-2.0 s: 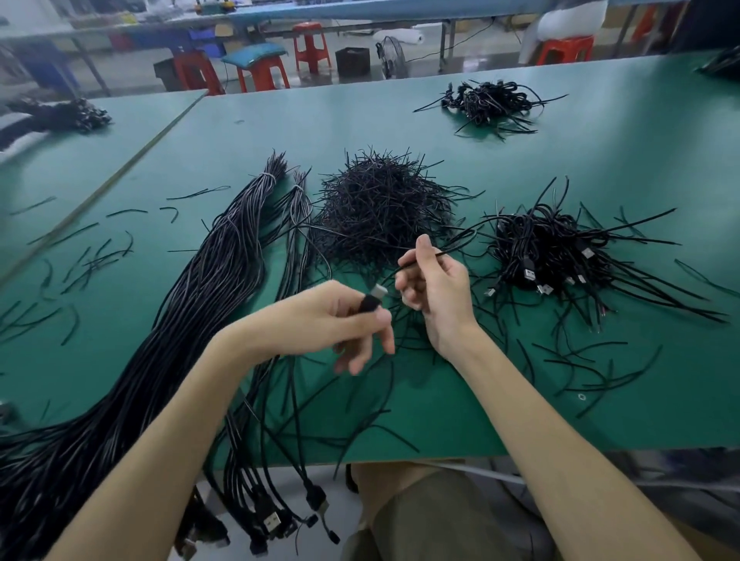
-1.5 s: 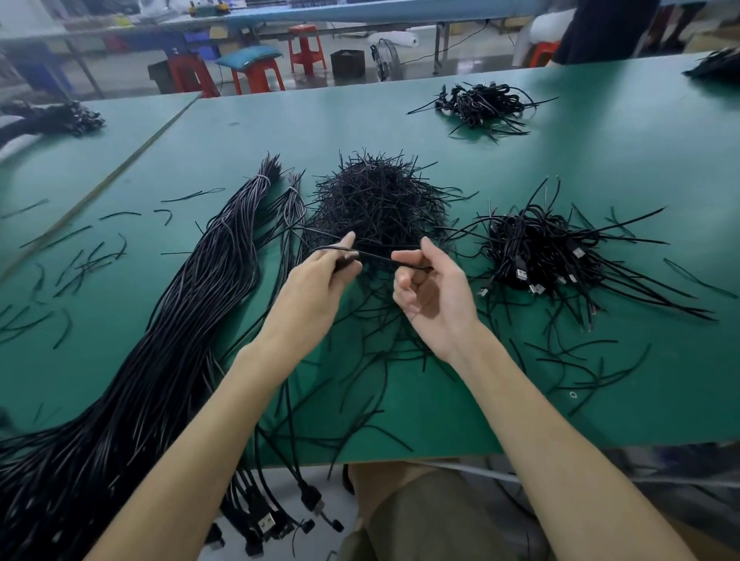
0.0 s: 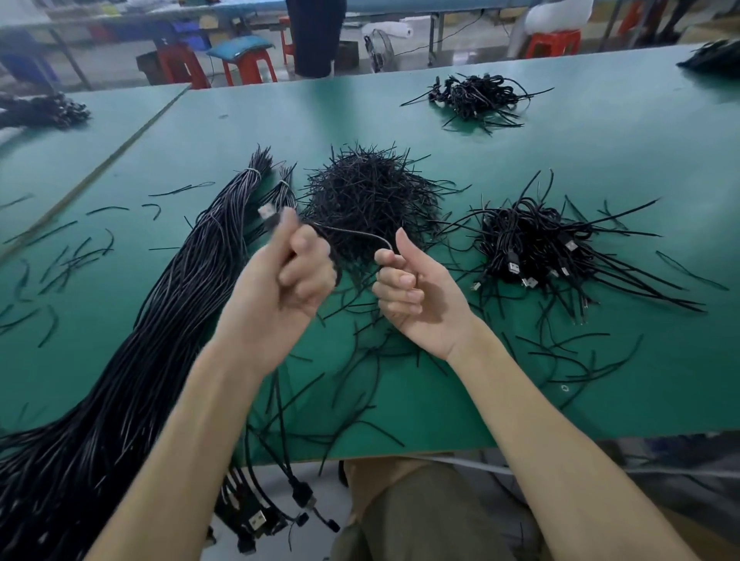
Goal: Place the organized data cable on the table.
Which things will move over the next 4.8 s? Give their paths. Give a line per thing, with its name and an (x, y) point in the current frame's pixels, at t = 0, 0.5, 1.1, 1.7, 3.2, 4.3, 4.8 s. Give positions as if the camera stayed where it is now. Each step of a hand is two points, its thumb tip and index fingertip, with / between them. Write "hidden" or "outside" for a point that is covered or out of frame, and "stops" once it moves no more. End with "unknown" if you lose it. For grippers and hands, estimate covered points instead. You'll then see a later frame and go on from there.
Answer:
black USB data cable: (353, 232) (346, 263) (333, 270) (320, 254) (344, 273) (343, 296) (354, 279)
left hand: (292, 206)/(306, 250) (329, 259)/(336, 244) (287, 223)/(309, 236) (299, 225)/(321, 229) (341, 267)/(340, 279) (342, 286)/(321, 312) (342, 272)/(324, 299)
right hand: (390, 236)/(382, 265) (389, 235)/(380, 272) (371, 253)/(337, 270) (406, 225)/(352, 233) (337, 300)/(340, 253) (362, 305)/(349, 308) (350, 287)/(354, 266)

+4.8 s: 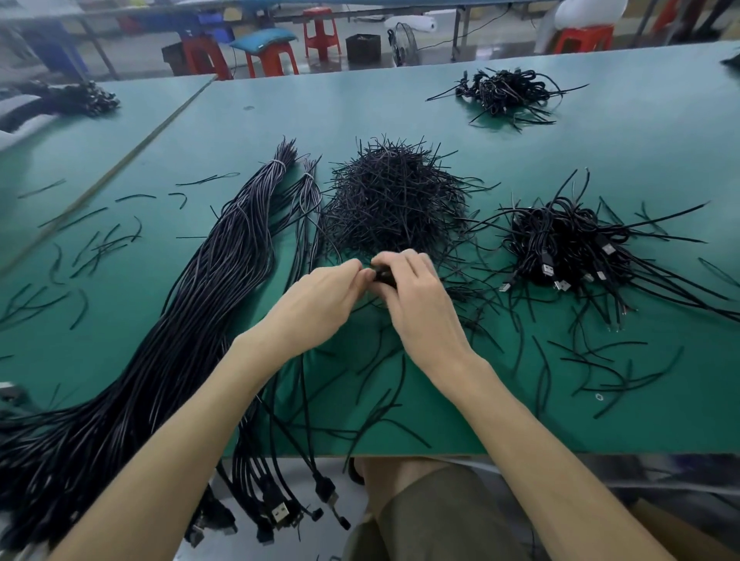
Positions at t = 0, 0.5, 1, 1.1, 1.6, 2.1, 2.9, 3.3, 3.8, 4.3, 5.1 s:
black USB data cable: (380, 275) (339, 249) (350, 250) (351, 250) (356, 249) (368, 255) (362, 253) (388, 281) (377, 278) (368, 280) (381, 263)
black twist tie: hidden hidden hidden (389, 286) (397, 266) (375, 267) (360, 275) hidden hidden hidden (370, 269)
left hand: (369, 268)/(349, 294) (329, 243)/(335, 277) (337, 248)/(343, 282) (338, 248)/(343, 283) (344, 251)/(347, 286) (354, 259)/(351, 290) (350, 252)/(348, 288) (373, 271)/(357, 305) (365, 266)/(361, 301) (359, 266)/(344, 303) (357, 259)/(374, 255)
right hand: (376, 284)/(380, 262) (371, 297)/(390, 287) (378, 284)/(392, 286) (385, 273)/(396, 279) (419, 248)/(416, 252) (390, 268)/(392, 270) (363, 286)/(376, 268) (357, 293)/(359, 271) (352, 294)/(372, 282) (358, 288)/(352, 299) (377, 271)/(377, 302)

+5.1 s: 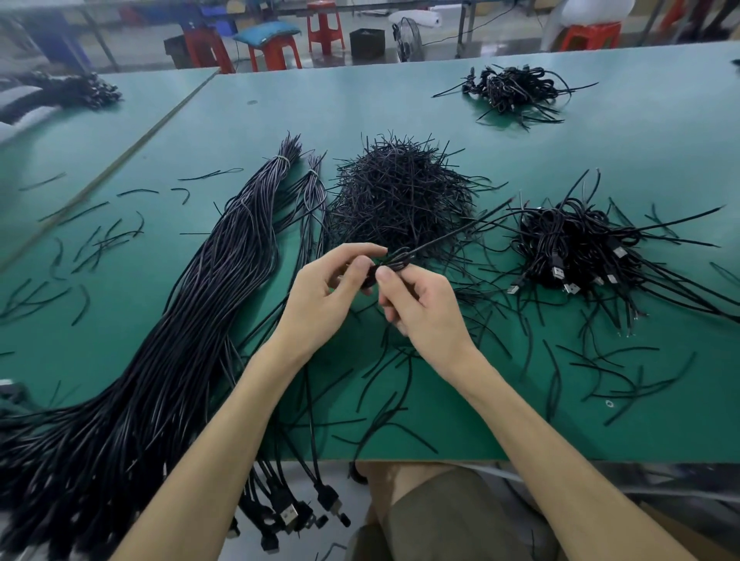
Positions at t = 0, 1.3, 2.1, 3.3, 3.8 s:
black USB data cable: (386, 263) (367, 251) (377, 201) (379, 276) (370, 266)
black twist tie: (375, 268) (379, 254) (395, 212) (389, 278) (381, 274)
left hand: (362, 258)/(379, 255) (377, 268)/(384, 229) (375, 197)/(383, 204) (349, 285)/(372, 262) (365, 282)/(382, 274)
right hand: (382, 270)/(381, 302) (388, 250)/(385, 283) (398, 219)/(403, 267) (399, 283)/(410, 326) (389, 274)/(393, 319)

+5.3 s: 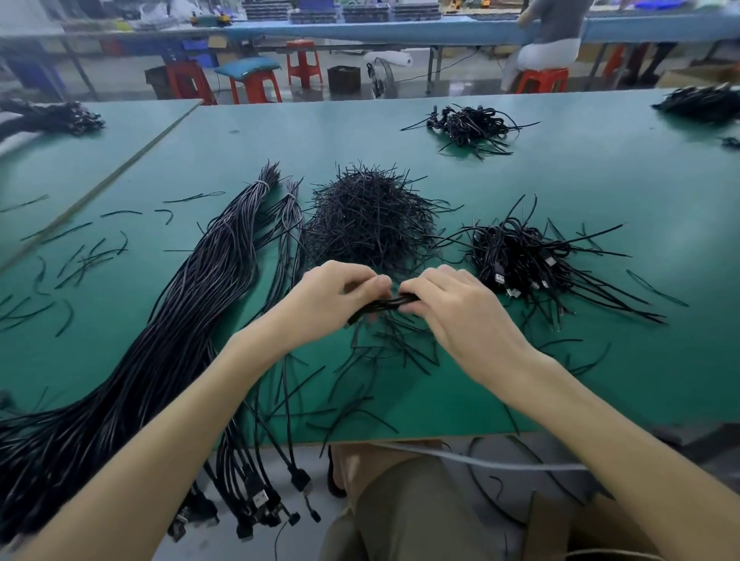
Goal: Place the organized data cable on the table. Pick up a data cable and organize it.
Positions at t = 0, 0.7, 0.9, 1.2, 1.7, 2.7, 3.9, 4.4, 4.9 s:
black USB data cable: (388, 303) (511, 241) (517, 221) (513, 238) hidden hidden hidden hidden hidden
black USB data cable: hidden hidden hidden (287, 336) (316, 329) (339, 269) (341, 312) (365, 287) (358, 324)
left hand: (389, 279)/(386, 302) (288, 292)/(273, 295) (284, 291)/(273, 298) (307, 287)/(299, 296) (345, 294)/(332, 303) (319, 306)/(298, 338) (301, 247)/(326, 264) (359, 293)/(377, 290) (323, 243)/(331, 288)
right hand: (407, 305)/(407, 292) (506, 245)/(515, 245) (523, 228)/(528, 230) (514, 259)/(526, 234) (358, 317)/(344, 271) (430, 249)/(429, 253) (353, 331)/(374, 356) (378, 268)/(394, 322) (340, 323)/(383, 343)

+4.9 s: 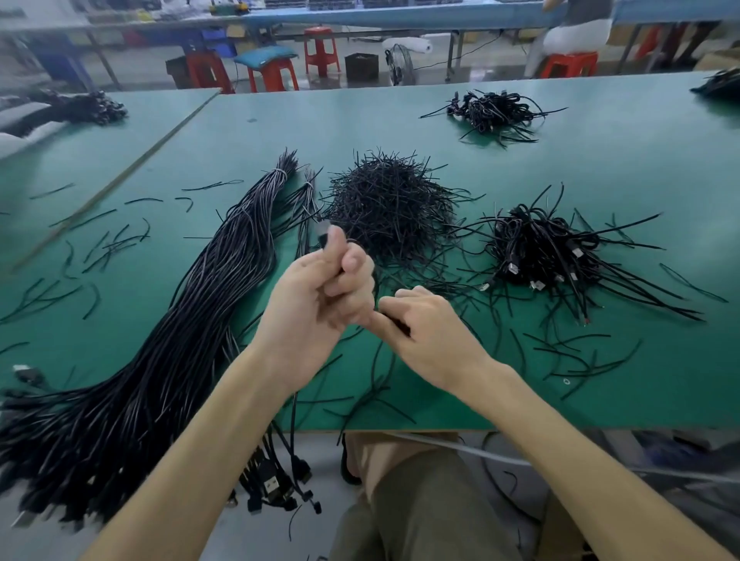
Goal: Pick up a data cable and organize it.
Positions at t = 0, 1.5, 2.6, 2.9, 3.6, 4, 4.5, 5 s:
black USB data cable: (377, 312) (345, 286) (352, 277) (348, 294) (375, 300) (386, 290) (397, 290) (375, 298)
left hand: (343, 229)/(351, 274) (298, 198)/(315, 217) (335, 235)/(358, 230) (340, 246)/(349, 260) (382, 277)/(396, 305) (397, 272)/(393, 300) (408, 273)/(409, 306) (386, 303)/(392, 324)
right hand: (358, 311)/(401, 333) (368, 294)/(403, 334) (363, 271)/(375, 323) (345, 301)/(353, 273) (358, 319)/(364, 298) (372, 313)/(382, 298) (379, 311)/(379, 288) (364, 319)/(375, 304)

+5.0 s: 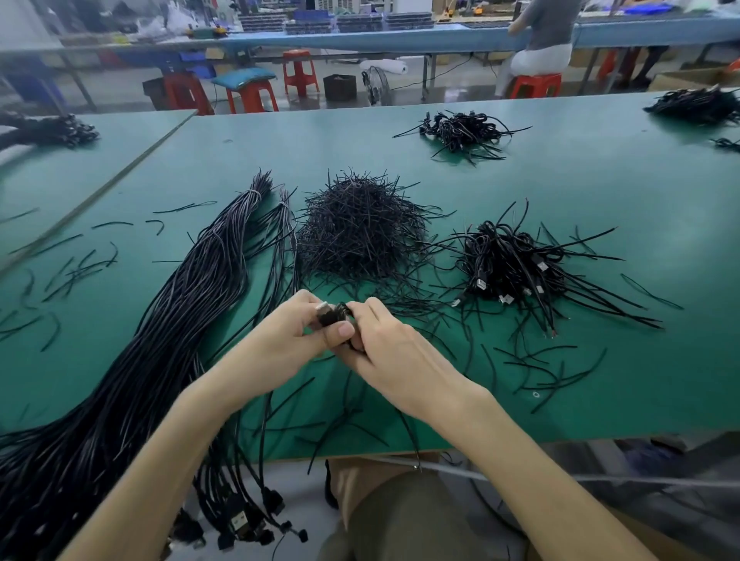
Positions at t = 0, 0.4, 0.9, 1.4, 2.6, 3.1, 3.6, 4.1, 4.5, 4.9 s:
black USB data cable: (343, 319) (339, 328) (344, 327) (357, 309) (314, 273) (304, 274) (338, 277) (337, 286) (327, 290) (339, 300)
black twist tie: hidden hidden hidden hidden (371, 252) (337, 288) (336, 298) (333, 303) (322, 307) hidden
left hand: (353, 325)/(360, 346) (344, 320)/(337, 348) (345, 316)/(336, 313) (352, 306)/(337, 332) (301, 273)/(317, 299) (290, 271)/(304, 302) (325, 265)/(328, 307) (322, 272)/(325, 320) (313, 276)/(324, 312) (320, 282)/(317, 326)
right hand: (334, 341)/(345, 325) (344, 344)/(354, 329) (385, 347)/(366, 337) (374, 303)/(367, 309) (381, 246)/(380, 268) (352, 270)/(342, 293) (344, 289)/(337, 321) (339, 297)/(336, 328) (321, 313)/(335, 302) (323, 320)/(323, 279)

